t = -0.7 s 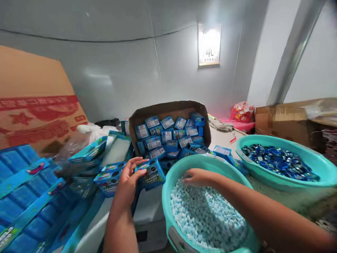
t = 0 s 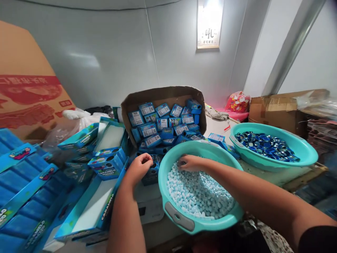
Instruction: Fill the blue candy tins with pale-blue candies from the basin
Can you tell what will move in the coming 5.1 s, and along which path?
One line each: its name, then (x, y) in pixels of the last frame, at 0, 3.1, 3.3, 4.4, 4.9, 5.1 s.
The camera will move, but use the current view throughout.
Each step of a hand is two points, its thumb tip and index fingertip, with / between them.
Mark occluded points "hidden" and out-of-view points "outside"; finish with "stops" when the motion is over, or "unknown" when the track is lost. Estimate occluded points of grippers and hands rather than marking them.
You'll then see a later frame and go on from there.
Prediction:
blue candy tin: (151, 169) (156, 149) (165, 150) (166, 150) (146, 160) (143, 166)
left hand: (153, 162)/(152, 163) (154, 157)/(157, 145) (162, 158)/(167, 147) (162, 156)/(166, 146) (142, 160)/(136, 147) (138, 165)/(139, 152)

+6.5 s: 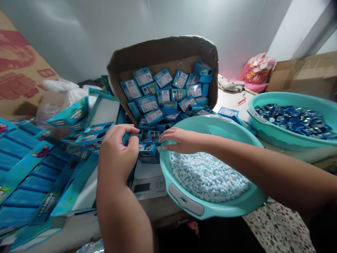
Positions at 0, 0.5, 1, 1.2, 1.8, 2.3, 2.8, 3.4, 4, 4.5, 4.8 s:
left hand: (134, 136)/(140, 133) (141, 136)/(142, 133) (140, 135)/(141, 132) (140, 135)/(141, 132) (166, 138)/(164, 135) (176, 141)/(174, 137) (174, 140)/(172, 136) (163, 140)/(163, 139) (152, 146)/(151, 145) (119, 130)/(119, 124) (101, 131)/(101, 122)
right hand: (163, 149)/(158, 145) (172, 143)/(167, 145) (184, 162)/(177, 156) (187, 163)/(178, 157) (179, 147)/(173, 144) (175, 143)/(174, 142) (174, 142)/(173, 139) (180, 146)/(177, 144) (195, 154)/(182, 156) (193, 158)/(182, 159) (193, 160)/(184, 159)

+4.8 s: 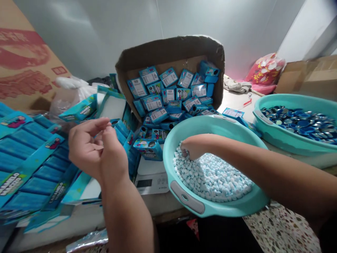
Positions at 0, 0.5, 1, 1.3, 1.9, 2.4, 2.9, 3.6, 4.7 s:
blue candy tin: (149, 149) (149, 149) (149, 149) (151, 148) (173, 127) (186, 118) (185, 118) (185, 118) (181, 118)
left hand: (109, 126)/(109, 117) (116, 126)/(119, 117) (153, 142)/(146, 132) (154, 152)/(149, 138) (170, 136)/(175, 126) (178, 136)/(178, 128) (182, 137)/(182, 126) (180, 134)/(183, 126) (177, 135)/(181, 123)
right hand: (195, 159)/(186, 158) (195, 160)/(192, 162) (194, 157)/(192, 159) (194, 155)/(187, 155) (172, 115)/(170, 116) (171, 116)/(173, 113) (174, 115)/(177, 111) stops

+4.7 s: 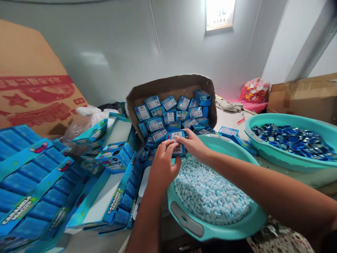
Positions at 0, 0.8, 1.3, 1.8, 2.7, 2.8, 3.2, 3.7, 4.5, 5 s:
blue candy tin: (177, 143) (177, 144) (163, 152) (153, 166) (154, 166) (154, 163) (138, 154) (152, 163) (165, 153) (166, 154)
left hand: (177, 155)/(179, 144) (183, 160)/(180, 145) (167, 158)/(167, 142) (155, 165)/(152, 151) (156, 166)/(154, 150) (155, 163)/(150, 146) (141, 148)/(126, 139) (148, 165)/(118, 143) (158, 226)/(157, 205) (155, 231)/(159, 205)
right hand: (175, 136)/(178, 134) (175, 137)/(178, 134) (174, 143)/(176, 151) (185, 182)/(188, 172) (191, 172)/(187, 171) (191, 172)/(187, 171) (186, 170)/(183, 169) (160, 174)/(155, 163) (167, 165)/(163, 151) (166, 165)/(162, 150)

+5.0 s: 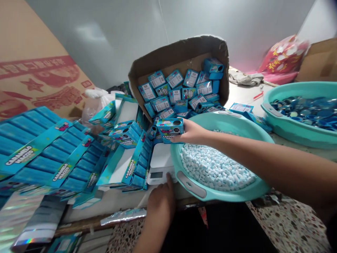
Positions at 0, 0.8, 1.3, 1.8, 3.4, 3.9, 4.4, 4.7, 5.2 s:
blue candy tin: (171, 130) hidden hidden (142, 135) (158, 149) stops
pinch of pale-blue candies: hidden hidden hidden hidden hidden hidden (198, 160) (183, 141) (156, 138)

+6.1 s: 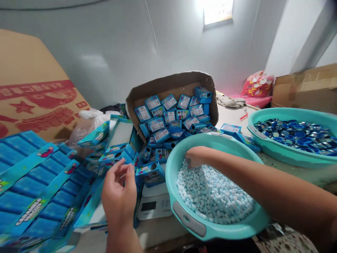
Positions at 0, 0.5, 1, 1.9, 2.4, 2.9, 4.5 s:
left hand: (134, 168)/(127, 162) (145, 189)/(140, 181) (141, 193)/(141, 184) outside/(134, 234) outside/(138, 245) (150, 183)/(143, 170) (127, 172)/(97, 158)
right hand: (189, 170)/(190, 164) (188, 170)/(191, 164) (190, 171)/(192, 164) (192, 172)/(191, 165) (198, 173)/(193, 169) (197, 173)/(191, 174) unknown

